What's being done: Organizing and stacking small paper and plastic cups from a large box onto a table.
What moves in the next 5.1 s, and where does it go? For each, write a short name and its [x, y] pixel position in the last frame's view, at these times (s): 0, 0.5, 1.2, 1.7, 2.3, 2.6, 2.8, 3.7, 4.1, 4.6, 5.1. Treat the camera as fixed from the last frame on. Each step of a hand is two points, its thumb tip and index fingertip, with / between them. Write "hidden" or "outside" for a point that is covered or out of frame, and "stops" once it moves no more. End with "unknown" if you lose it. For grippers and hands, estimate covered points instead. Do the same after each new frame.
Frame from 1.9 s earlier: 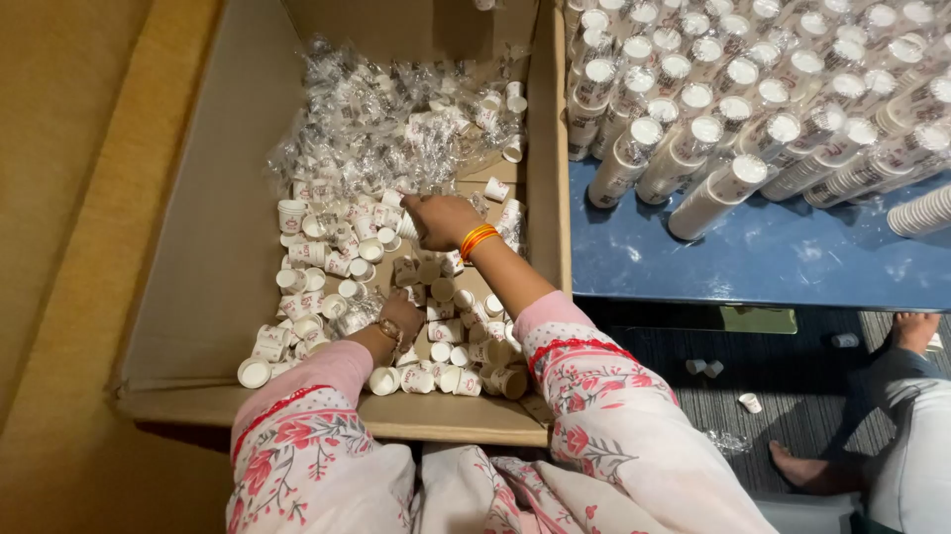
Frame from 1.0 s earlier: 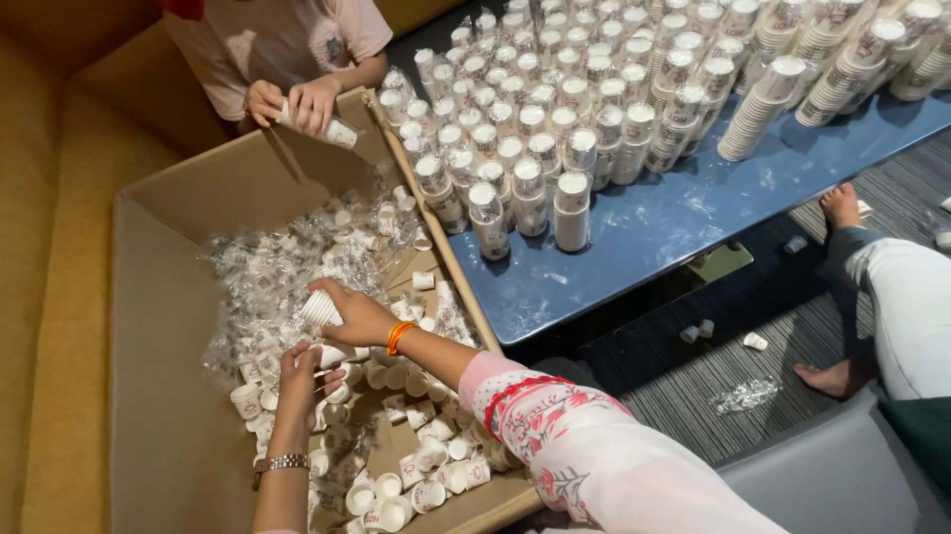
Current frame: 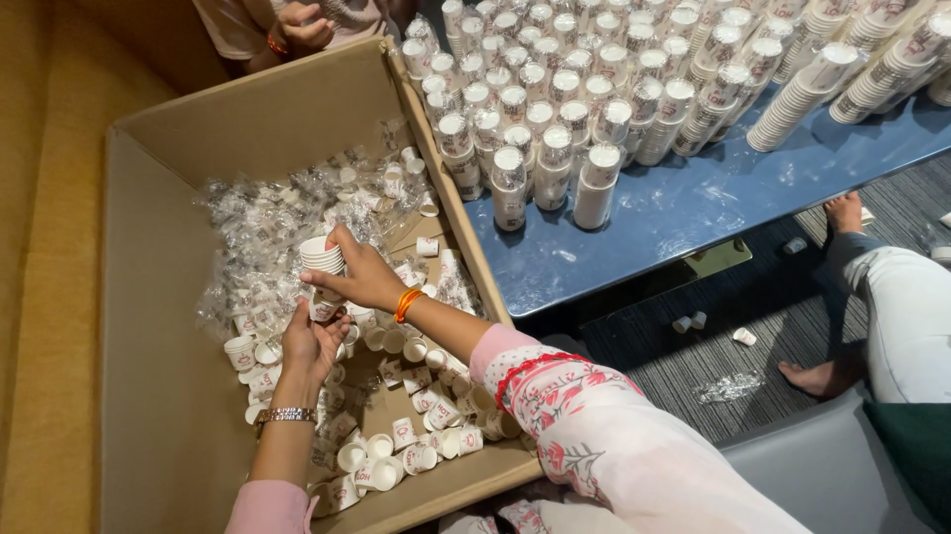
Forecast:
tall stack of white paper cups: [322, 260] [308, 273] [335, 283] [328, 313] [320, 304] [325, 252] [319, 264] [356, 234] [340, 291] [343, 288] [344, 267]
left hand: [298, 298]/[329, 297] [293, 301]/[322, 296] [346, 393]/[335, 369] [433, 424]/[427, 410] [423, 393]/[410, 379] [346, 318]/[316, 309] [363, 320]/[334, 309] [322, 300]/[306, 297] [328, 304]/[296, 283] [334, 300]/[319, 273] [313, 303]/[290, 278]
right hand: [305, 278]/[328, 249] [299, 293]/[320, 263] [341, 308]/[325, 259] [349, 332]/[308, 296] [338, 320]/[306, 282] [316, 280]/[317, 222] [307, 293]/[314, 236] [344, 261]/[360, 207] [356, 317]/[319, 258] [357, 316]/[318, 258] [358, 292]/[327, 233]

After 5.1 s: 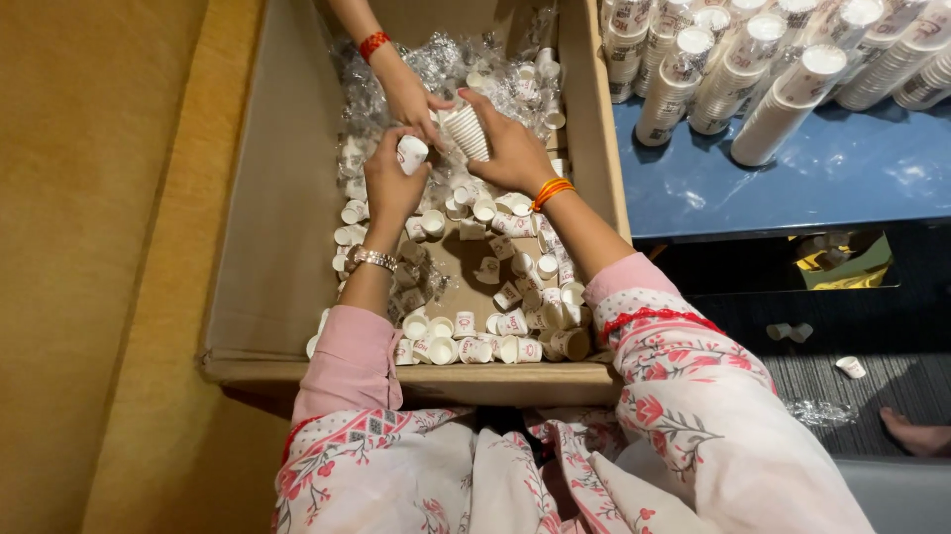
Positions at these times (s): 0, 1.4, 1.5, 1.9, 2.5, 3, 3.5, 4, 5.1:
tall stack of white paper cups: [467, 132] [734, 94] [727, 106] [705, 133] stops
white paper cup: hidden hidden hidden hidden hidden hidden [507, 164] [506, 109] hidden
left hand: [425, 165]/[411, 133] [477, 137]/[482, 99] [485, 140]/[486, 102] [475, 174]/[467, 158] [464, 159]/[452, 168] [462, 148]/[454, 146] [461, 167]/[443, 147] [490, 158]/[472, 116] [489, 219]/[480, 192]
right hand: [473, 163]/[461, 88] [671, 107]/[726, 77] [677, 117]/[754, 86] [698, 139]/[741, 130] [490, 147]/[494, 137] [467, 194]/[469, 177] [477, 199]/[466, 184] [496, 107]/[480, 90] [538, 149]/[533, 132]

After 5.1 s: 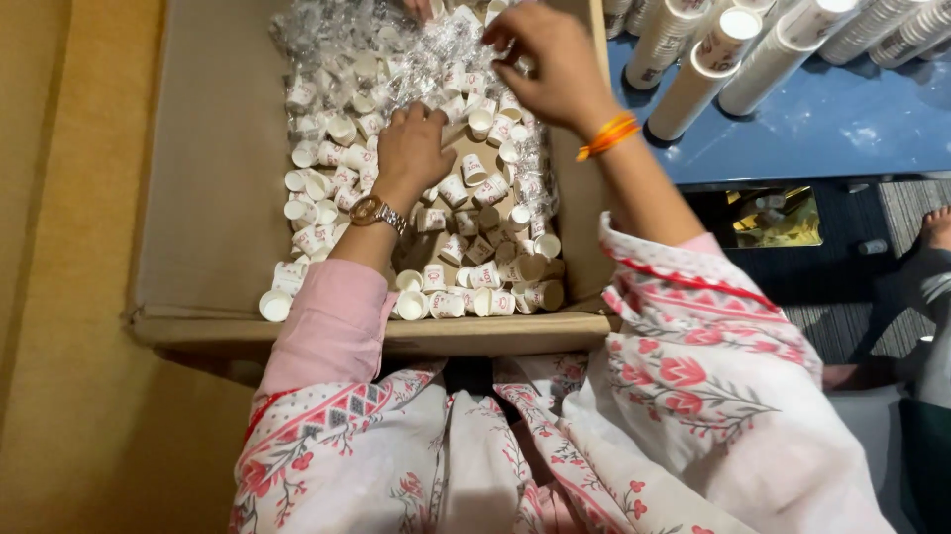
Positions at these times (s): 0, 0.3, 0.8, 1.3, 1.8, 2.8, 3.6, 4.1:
clear plastic sleeve: hidden hidden hidden outside [452, 11] [456, 24] outside [579, 36]
left hand: [449, 153]/[439, 122] [494, 192]/[490, 176] [528, 132]/[526, 117] [374, 15]/outside [411, 43]/[407, 16] [399, 56]/[407, 35] [380, 41]/[370, 27] [638, 29]/[650, 32]
right hand: [506, 63]/[501, 41] [499, 86]/[498, 64] [503, 97]/[495, 75] [488, 58]/[507, 20] [510, 35]/[511, 12] [515, 26]/[518, 7] [598, 39]/[609, 21] [701, 23]/[699, 8]

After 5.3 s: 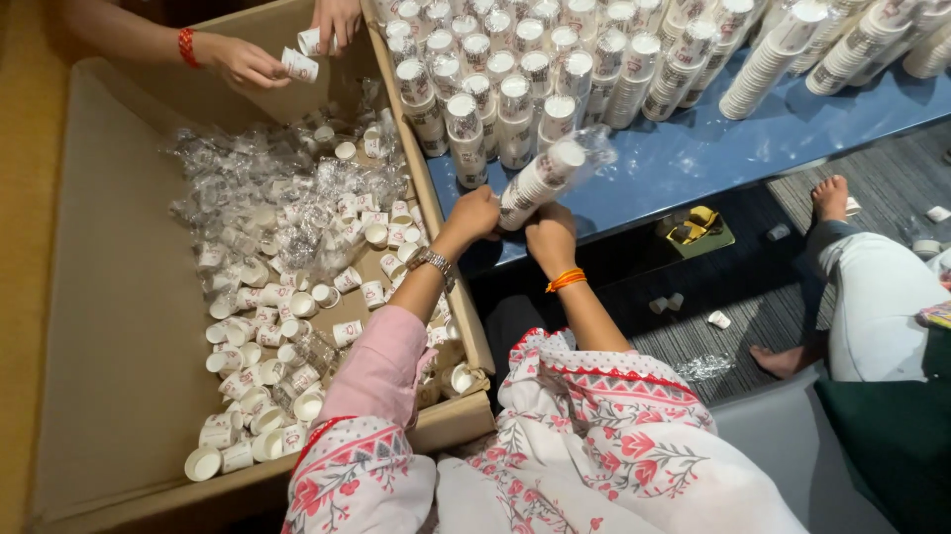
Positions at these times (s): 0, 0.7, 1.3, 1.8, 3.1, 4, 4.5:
tall stack of white paper cups: [538, 185] [323, 284] [342, 278] [319, 267] [364, 288] [534, 191] [548, 159]
clear plastic sleeve: [550, 177] [326, 290] [343, 278] [320, 266] [365, 288] [534, 190] [548, 156]
left hand: [500, 198]/[496, 209] [276, 214]/[293, 226] [324, 241]/[308, 251] [314, 241]/[303, 254] [327, 233]/[330, 244] [370, 234]/[380, 230] [375, 239]/[383, 234]
right hand: [529, 215]/[528, 214] [323, 221]/[314, 217] [331, 227]/[318, 222] [319, 238]/[293, 221] [328, 260]/[332, 227] [492, 204]/[518, 177] [525, 198]/[561, 172]

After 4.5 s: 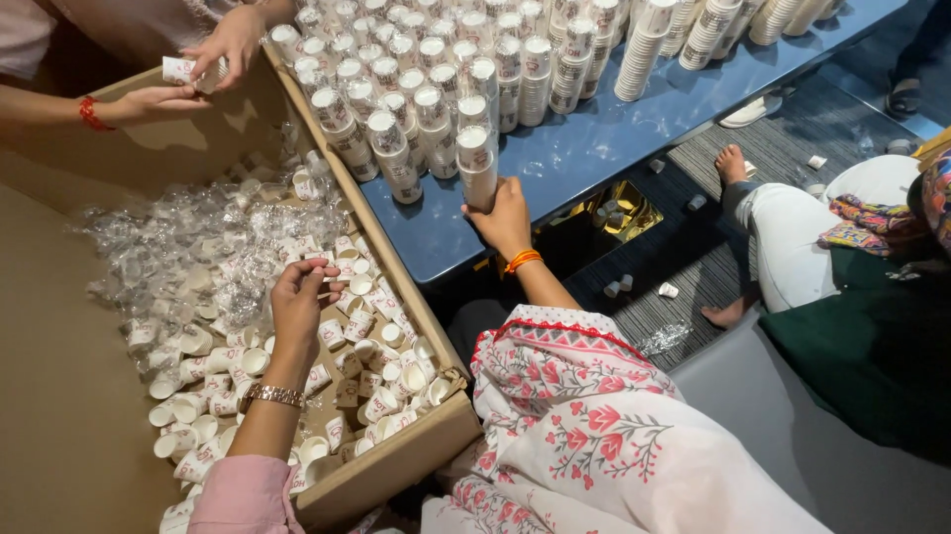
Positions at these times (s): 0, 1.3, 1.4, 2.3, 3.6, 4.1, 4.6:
short stack of white paper cups: hidden hidden hidden hidden [263, 256] [265, 280] [250, 294]
left hand: [318, 269]/[325, 264] [317, 271]/[324, 267] [314, 270]/[321, 266] [375, 314]/[370, 299] [269, 272]/[254, 259] [237, 276]/[259, 277] [195, 280]/[234, 285]
right hand: [462, 208]/[492, 180] [463, 210]/[495, 178] [468, 215]/[501, 186] [312, 302]/[287, 297] [254, 258]/[274, 247] [256, 271]/[281, 254] [252, 297]/[257, 266]

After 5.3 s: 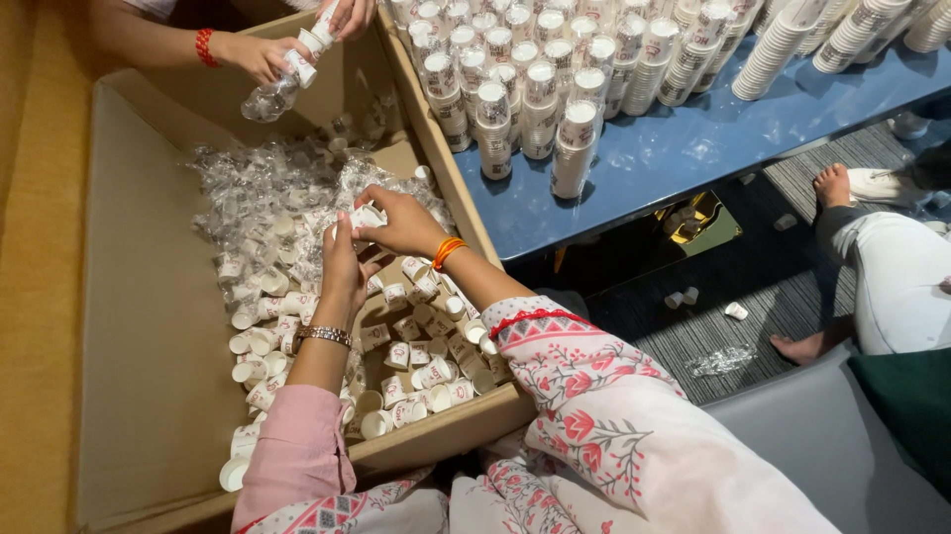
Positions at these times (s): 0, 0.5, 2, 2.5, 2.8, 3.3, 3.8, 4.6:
short stack of white paper cups: [364, 220] [386, 230] [635, 81] [525, 190] [521, 181] [520, 181] [514, 195] [488, 190]
pair of white paper cups: hidden hidden hidden hidden hidden hidden [385, 180] [429, 167]
left hand: [334, 213]/[352, 216] [398, 228]/[386, 217] [360, 205]/[382, 203] [412, 255]/[396, 238] [456, 341]/[464, 297] [427, 311]/[431, 285] [390, 196]/[381, 179] [433, 189]/[435, 173]
right hand: [353, 232]/[360, 206] [389, 175]/[397, 187] [592, 104]/[666, 66] [509, 205]/[538, 157] [507, 196]/[535, 147] [508, 199]/[528, 152] [500, 215]/[522, 164] [480, 168]/[485, 139]

